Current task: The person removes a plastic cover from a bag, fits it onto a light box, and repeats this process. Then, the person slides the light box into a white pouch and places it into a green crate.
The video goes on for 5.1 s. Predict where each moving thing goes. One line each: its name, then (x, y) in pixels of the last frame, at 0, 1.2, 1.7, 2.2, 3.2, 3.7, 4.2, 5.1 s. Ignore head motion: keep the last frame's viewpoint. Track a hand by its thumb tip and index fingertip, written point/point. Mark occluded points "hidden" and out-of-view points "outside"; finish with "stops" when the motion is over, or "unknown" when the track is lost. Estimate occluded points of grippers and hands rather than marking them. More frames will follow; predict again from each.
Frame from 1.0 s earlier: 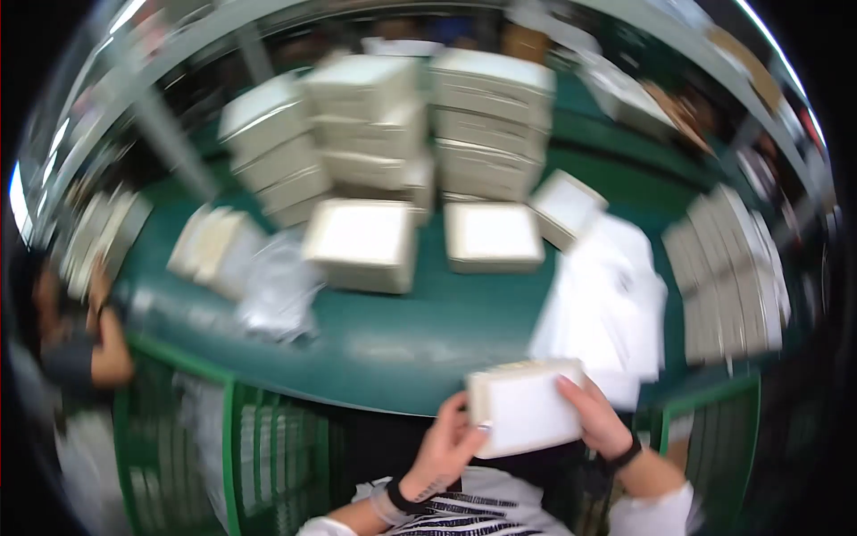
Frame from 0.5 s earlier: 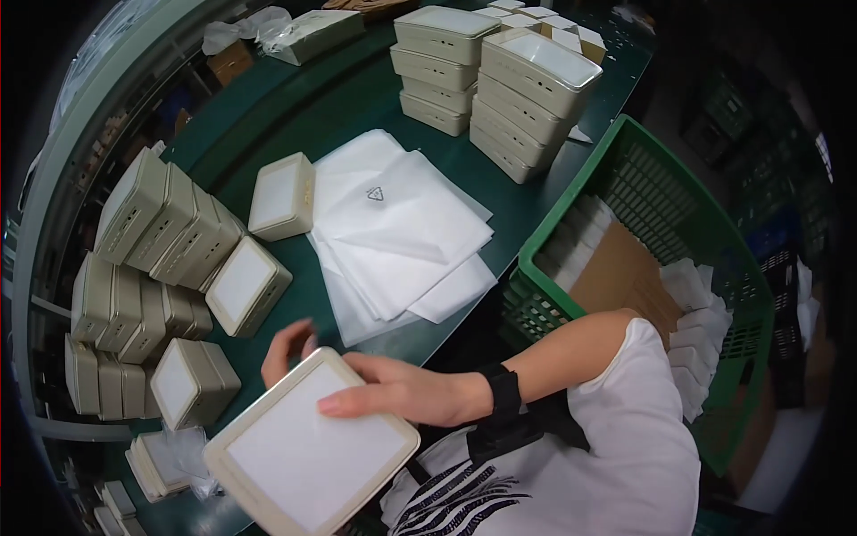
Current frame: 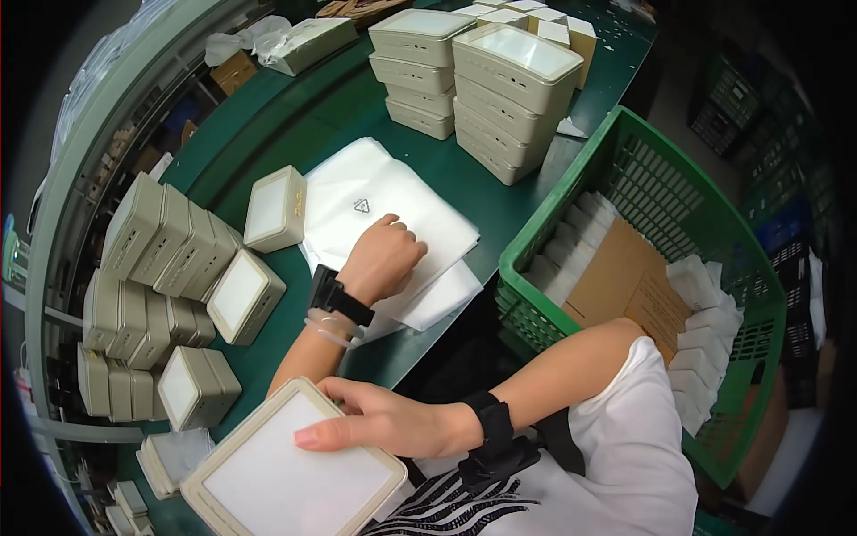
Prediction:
cream light box with white panel: (295, 469) (452, 231) (407, 290) (439, 253) (343, 257) hidden hidden hidden
white pouch with recycling mark: (388, 214) (388, 226) (405, 237) (401, 227) (389, 259) (371, 337) (371, 400) (687, 294)
left hand: (400, 268)/(422, 248) (381, 257)/(379, 262) (361, 237)/(364, 228) (364, 234)/(366, 224) (492, 443)/(501, 425) (291, 468)/(230, 406) (313, 489)/(273, 493) (443, 427)/(446, 394)
right hand: (301, 433)/(293, 416) (494, 255)/(489, 232) (428, 325)/(462, 269) (457, 254)/(456, 242) (471, 325)/(462, 298) (456, 308)/(445, 275) (345, 382)/(318, 365) (686, 309)/(699, 275)

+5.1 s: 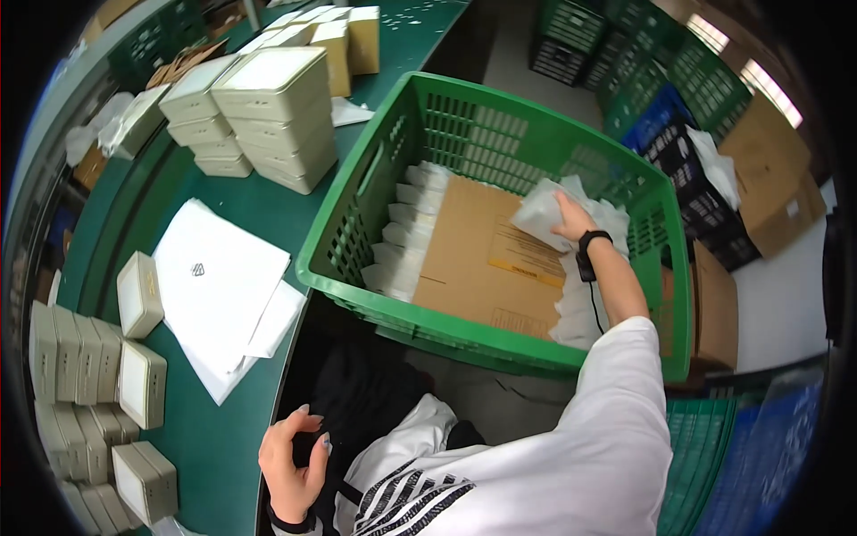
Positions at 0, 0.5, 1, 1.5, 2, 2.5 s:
cream light box with white panel: (142, 383) (142, 383) (145, 376) (182, 287) (324, 185) (295, 233)
left hand: (318, 440)/(299, 410) (206, 457)/(190, 448) (149, 399)/(147, 414) (125, 355)/(124, 332) (254, 335)/(247, 333) (247, 321)/(239, 323)
right hand: (551, 229)/(552, 192) (514, 148)/(505, 135) (145, 356)/(155, 343) (212, 279)/(210, 260) (388, 235)/(375, 197) (347, 261)/(333, 234)

